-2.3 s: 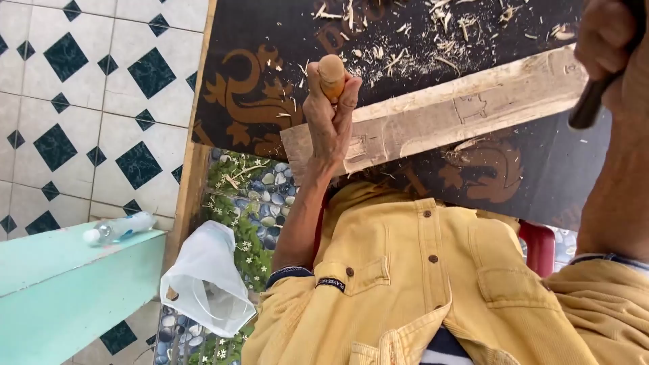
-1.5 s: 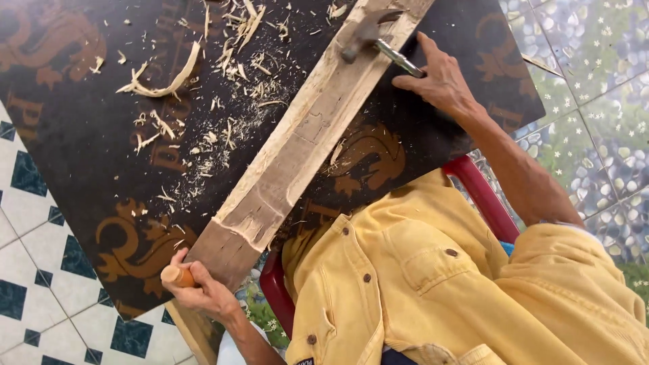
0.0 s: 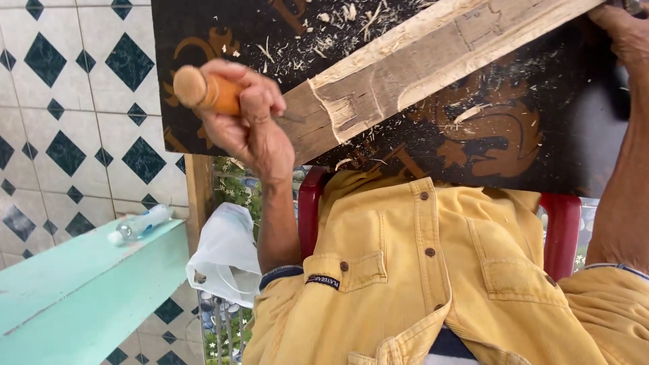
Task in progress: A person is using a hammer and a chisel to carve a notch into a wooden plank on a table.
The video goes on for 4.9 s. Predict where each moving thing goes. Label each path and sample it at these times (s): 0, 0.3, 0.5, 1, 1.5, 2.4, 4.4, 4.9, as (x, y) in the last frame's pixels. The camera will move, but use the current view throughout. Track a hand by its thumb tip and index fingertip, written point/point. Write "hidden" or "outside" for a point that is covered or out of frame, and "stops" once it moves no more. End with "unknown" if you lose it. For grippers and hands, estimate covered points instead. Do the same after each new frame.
chisel with orange wooden handle: (231, 98) (242, 64) (239, 60) (248, 35) (280, 37) (298, 47) (238, 132) (243, 143)
claw hammer with black grip: (623, 71) (623, 71) (623, 71) (623, 71) (569, 32) outside hidden (546, 112)
left hand: (254, 90)/(237, 77) (257, 63)/(252, 44) (258, 58)/(252, 43) (268, 41)/(223, 20) (308, 33)/(289, 23) (323, 44)/(308, 39) (267, 123)/(243, 105) (270, 133)/(248, 112)

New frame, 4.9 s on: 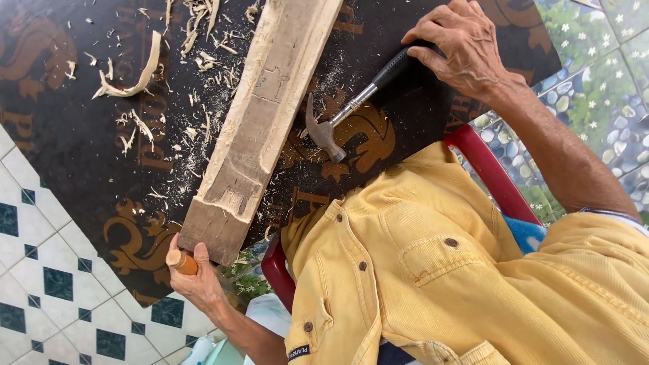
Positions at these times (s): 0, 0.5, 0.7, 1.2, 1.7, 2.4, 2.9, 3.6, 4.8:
chisel with orange wooden handle: (185, 264) (187, 261) (185, 259) (181, 259) (180, 268) (169, 269) (183, 281) (203, 277) (209, 283)
long carved wooden plank: (271, 85) (271, 85) (271, 85) (271, 85) (271, 85) (271, 85) (271, 85) (279, 85) (270, 106)
long curved wood strip: (142, 83) (142, 83) hidden hidden hidden (211, 227) (207, 234) (275, 238) (261, 207)
left hand: (199, 242)/(177, 237) (201, 243)/(180, 238) (200, 241)/(177, 238) (191, 244)/(172, 238) (191, 244)/(162, 242) (189, 245)/(173, 231) (196, 251)/(173, 250) (212, 258)/(202, 252) (220, 266)/(215, 261)
right hand: (408, 48)/(407, 37) (410, 43)/(408, 36) (412, 40)/(407, 34) (307, 22)/(307, 23) unknown

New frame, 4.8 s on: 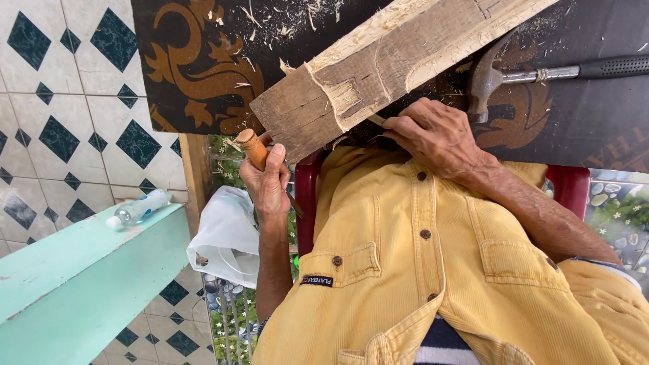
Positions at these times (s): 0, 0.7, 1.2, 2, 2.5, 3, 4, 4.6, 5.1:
chisel with orange wooden handle: (260, 156) (234, 170) (261, 168) (245, 31) (256, 22) (270, 10) (376, 100) (293, 55) (305, 70)
long carved wooden plank: (467, 18) (491, 7) stops
left hand: (281, 148)/(276, 138) (255, 154)/(245, 148) (210, 161)/(200, 114) (248, 33)/(266, 19) (257, 35)/(287, 26) (275, 35)/(310, 31) (418, 106)/(394, 95) (324, 61)/(298, 50) (317, 62)/(311, 64)
right hand: (387, 130)/(387, 124) (523, 68)/(527, 57) (564, 77)/(583, 60) (554, 80)/(574, 64) (560, 81)/(575, 66) (563, 77)/(576, 62) (557, 78)/(574, 64) (552, 79)/(570, 66) (551, 80)/(570, 65)

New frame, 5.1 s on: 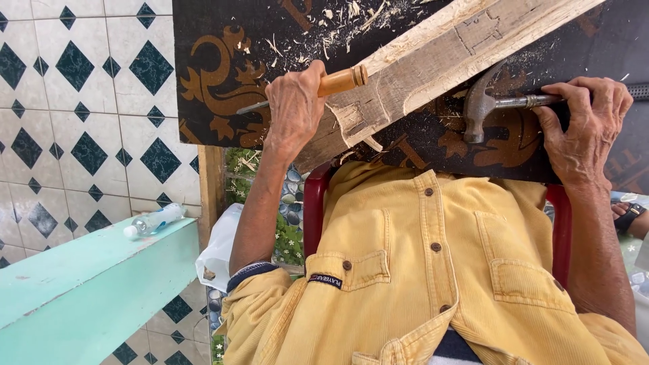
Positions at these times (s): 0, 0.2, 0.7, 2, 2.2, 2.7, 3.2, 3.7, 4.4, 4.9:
chisel with orange wooden handle: (312, 88) (312, 92) (280, 72) (284, 46) (283, 50) (251, 122) (254, 94) (262, 81) (248, 113) (261, 85)
left hand: (323, 82)/(318, 83) (326, 76)/(317, 83) (305, 61)/(291, 58) (305, 40)/(304, 26) (303, 43)/(304, 42) (251, 112)/(255, 110) (277, 90)/(266, 82) (284, 80)/(280, 71) (258, 110)/(252, 105) (284, 84)/(270, 72)

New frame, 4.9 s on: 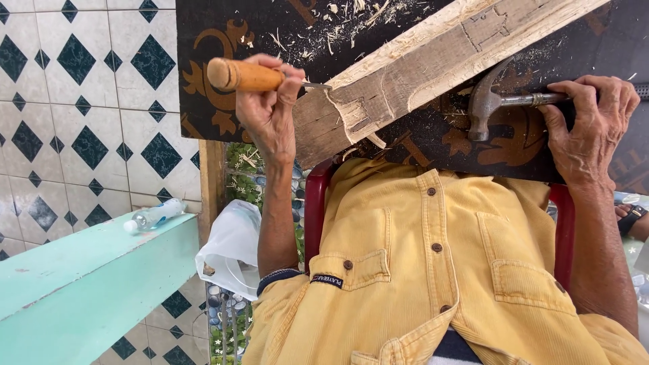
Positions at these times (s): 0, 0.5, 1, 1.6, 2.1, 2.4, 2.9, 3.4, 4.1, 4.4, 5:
chisel with orange wooden handle: (266, 79) (283, 51) (296, 56) (282, 57) (311, 73) (330, 75) (333, 67) (337, 64) (338, 138) (312, 144) (304, 98)
claw hammer with black grip: (563, 97) (563, 97) (563, 97) (563, 97) (563, 97) (561, 99) (541, 109) (453, 82) (499, 92) (523, 122) (514, 130)
left hand: (289, 78)/(275, 66) (309, 61)/(288, 38) (323, 68)/(299, 42) (310, 68)/(291, 44) (331, 81)/(312, 60) (344, 82)/(324, 64) (348, 81)/(329, 56) (345, 76)/(333, 59) (344, 126)/(345, 121) (307, 175)/(327, 128) (328, 95)/(318, 91)
right hand: (542, 98)/(559, 85) (544, 99)/(558, 85) (546, 101)/(558, 87) (549, 102)/(560, 86) (547, 100)/(559, 85) (543, 103)/(550, 88) (546, 120)/(547, 109) (447, 95)/(440, 53) (482, 101)/(485, 67) (518, 128)/(520, 103) (504, 135)/(505, 109)

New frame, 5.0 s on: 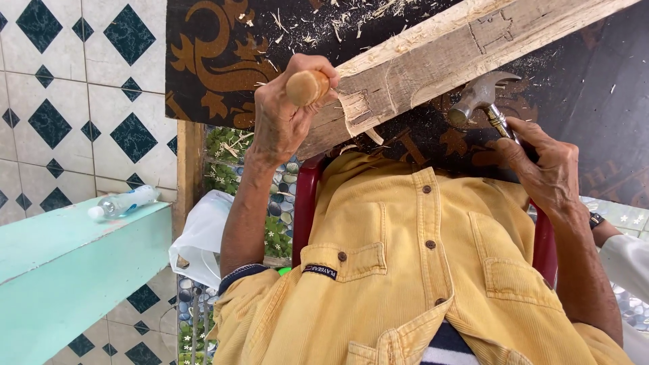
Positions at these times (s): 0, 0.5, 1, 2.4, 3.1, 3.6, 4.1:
chisel with orange wooden handle: (314, 87) (344, 51) (347, 50) (283, 42) (243, 73) (270, 45) (271, 69)
claw hammer with black grip: (512, 137) (570, 65) (465, 57) (524, 138) stops
left hand: (340, 86)/(331, 81) (344, 66)/(341, 19) (352, 66)/(357, 41) (312, 38)/(292, 35) (249, 68)/(249, 61) (292, 41)/(282, 40) (284, 64)/(277, 59)
right hand: (502, 141)/(505, 116) (573, 77)/(583, 28) (463, 74)/(447, 39) (516, 141)/(516, 124) (515, 138)/(516, 121) stops

